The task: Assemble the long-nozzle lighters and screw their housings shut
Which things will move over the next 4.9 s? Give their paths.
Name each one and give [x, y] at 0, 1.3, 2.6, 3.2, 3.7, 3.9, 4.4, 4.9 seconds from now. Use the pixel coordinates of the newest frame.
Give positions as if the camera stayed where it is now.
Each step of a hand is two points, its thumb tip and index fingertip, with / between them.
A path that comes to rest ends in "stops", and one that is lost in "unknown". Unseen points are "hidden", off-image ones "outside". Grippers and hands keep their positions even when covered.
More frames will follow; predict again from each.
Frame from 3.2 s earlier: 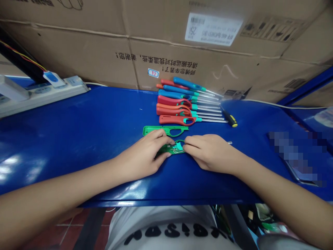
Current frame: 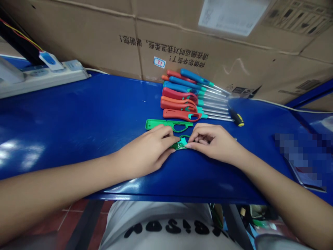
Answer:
green long-nozzle lighter body: [181, 144] [179, 144] [187, 140] [191, 141] [190, 141] [190, 139] [186, 139] [180, 140]
small clear fuel tank: hidden hidden hidden hidden hidden [230, 89] [179, 131] [169, 125]
left hand: [174, 149]/[181, 145] [182, 147]/[176, 148] [175, 149]/[182, 139] [176, 149]/[183, 140] [175, 148]/[183, 139] [177, 144]/[185, 134] [182, 131]/[181, 131] [176, 118]/[173, 133]
right hand: [185, 146]/[190, 145] [189, 152]/[189, 148] [197, 143]/[195, 135] [241, 103]/[239, 96] unknown

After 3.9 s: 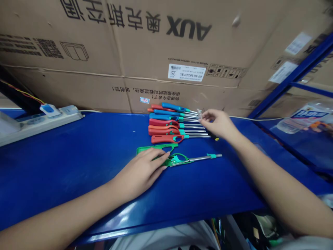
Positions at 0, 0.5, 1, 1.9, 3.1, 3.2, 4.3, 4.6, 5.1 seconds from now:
green long-nozzle lighter body: [176, 160] [172, 160] [167, 162] [166, 164] [168, 164] [168, 164] [170, 164] stops
small clear fuel tank: [200, 115] [165, 154] [155, 151] [159, 157] [163, 163] stops
left hand: [165, 166]/[171, 155] [166, 154]/[167, 154] [160, 145]/[160, 157] [162, 154]/[156, 168] [167, 161]/[166, 168] [168, 161]/[167, 167] [169, 162]/[168, 169] [169, 162]/[168, 169] [169, 162]/[162, 176]
right hand: [199, 121]/[200, 122] [167, 166]/[171, 163] [174, 163]/[176, 164] [172, 167]/[173, 167] [172, 163]/[172, 164] stops

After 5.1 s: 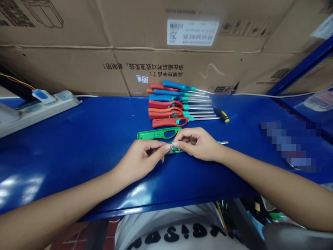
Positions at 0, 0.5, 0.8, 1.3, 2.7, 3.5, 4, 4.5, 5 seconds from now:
small clear fuel tank: [168, 148] [167, 145] [163, 143] [168, 142] [159, 150] [160, 150] [158, 151] hidden hidden
left hand: [171, 147]/[164, 161] [171, 147]/[167, 157] [169, 148]/[170, 142] [170, 146]/[173, 145] [161, 153]/[162, 151] [158, 152]/[160, 153] [164, 153]/[165, 149] [165, 155]/[175, 153] [165, 154]/[175, 152]
right hand: [171, 148]/[176, 149] [171, 144]/[175, 147] [174, 138]/[178, 141] [173, 138]/[178, 141] [177, 129]/[177, 137] [177, 157]/[164, 156] [185, 151]/[182, 148] [183, 149]/[183, 150] [186, 147]/[184, 150]

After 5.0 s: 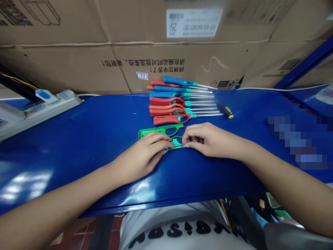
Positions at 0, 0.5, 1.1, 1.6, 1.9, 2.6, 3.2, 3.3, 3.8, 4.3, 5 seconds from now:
green housing cover half: [161, 130] [161, 130] [161, 130] [161, 130] [161, 130] [165, 129] [169, 129] [168, 129] [169, 140] [169, 145] [169, 146]
left hand: [166, 151]/[176, 149] [166, 150]/[177, 148] [164, 151]/[177, 148] [165, 150]/[177, 149] [165, 150]/[176, 149] [169, 150]/[173, 140] [154, 135]/[160, 130] [157, 136]/[160, 126] [164, 148]/[165, 136] [163, 153]/[164, 146] [163, 153]/[164, 146]
right hand: [188, 144]/[186, 147] [187, 142]/[187, 144] [188, 142]/[187, 145] [189, 143]/[186, 145] [188, 135]/[180, 137] [189, 130]/[181, 134] [188, 133]/[188, 132] [187, 130]/[188, 129] [182, 146]/[177, 131] [182, 151]/[177, 140] [182, 151]/[178, 141]

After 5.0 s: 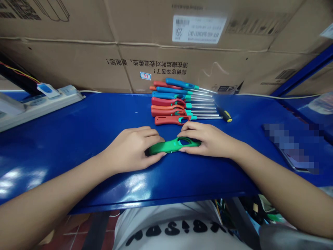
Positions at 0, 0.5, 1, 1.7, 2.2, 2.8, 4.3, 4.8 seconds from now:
green long-nozzle lighter body: [174, 148] [174, 148] [174, 144] [175, 138] [174, 144] [171, 143] [161, 136] [165, 139]
green housing cover half: [170, 145] [170, 145] [171, 142] [170, 137] [170, 143] [168, 143] [160, 136] [164, 139]
left hand: [164, 152]/[164, 146] [161, 152]/[163, 147] [167, 148]/[166, 146] [167, 145]/[163, 138] [169, 152]/[165, 143] [169, 149]/[167, 145] [161, 140]/[154, 140] [164, 144]/[158, 143]
right hand: [182, 151]/[178, 141] [183, 151]/[177, 140] [181, 147]/[182, 145] [188, 134]/[194, 139] [185, 148]/[180, 140] [183, 145]/[178, 140] [192, 133]/[190, 121] [185, 137]/[183, 134]

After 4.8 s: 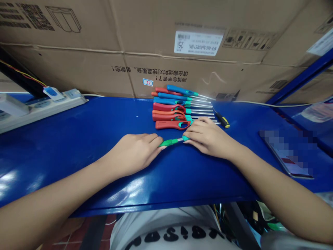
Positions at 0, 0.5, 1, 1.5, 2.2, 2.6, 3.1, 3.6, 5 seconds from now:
green long-nozzle lighter body: [165, 143] [166, 153] [161, 154] [166, 159] [172, 143] [173, 141] [175, 142] stops
green housing cover half: [164, 143] [165, 153] [160, 153] [165, 158] [168, 142] [169, 141] [170, 142] [172, 140] [173, 142]
black and yellow screwdriver: [222, 120] [222, 120] [222, 120] [222, 120] [222, 120] [222, 120] [222, 120] [226, 115] hidden
left hand: [165, 148]/[158, 147] [168, 151]/[159, 162] [171, 158]/[164, 164] [168, 161]/[160, 165] [164, 150]/[165, 135] [162, 147]/[164, 138] [157, 148]/[159, 141] [159, 146]/[163, 141] [162, 148]/[167, 140]
right hand: [185, 141]/[183, 138] [180, 151]/[177, 148] [178, 153]/[175, 151] [180, 156]/[176, 157] [188, 141]/[189, 138] [194, 136]/[192, 134] [221, 115]/[222, 108] [223, 118]/[223, 114] [233, 92]/[245, 86]

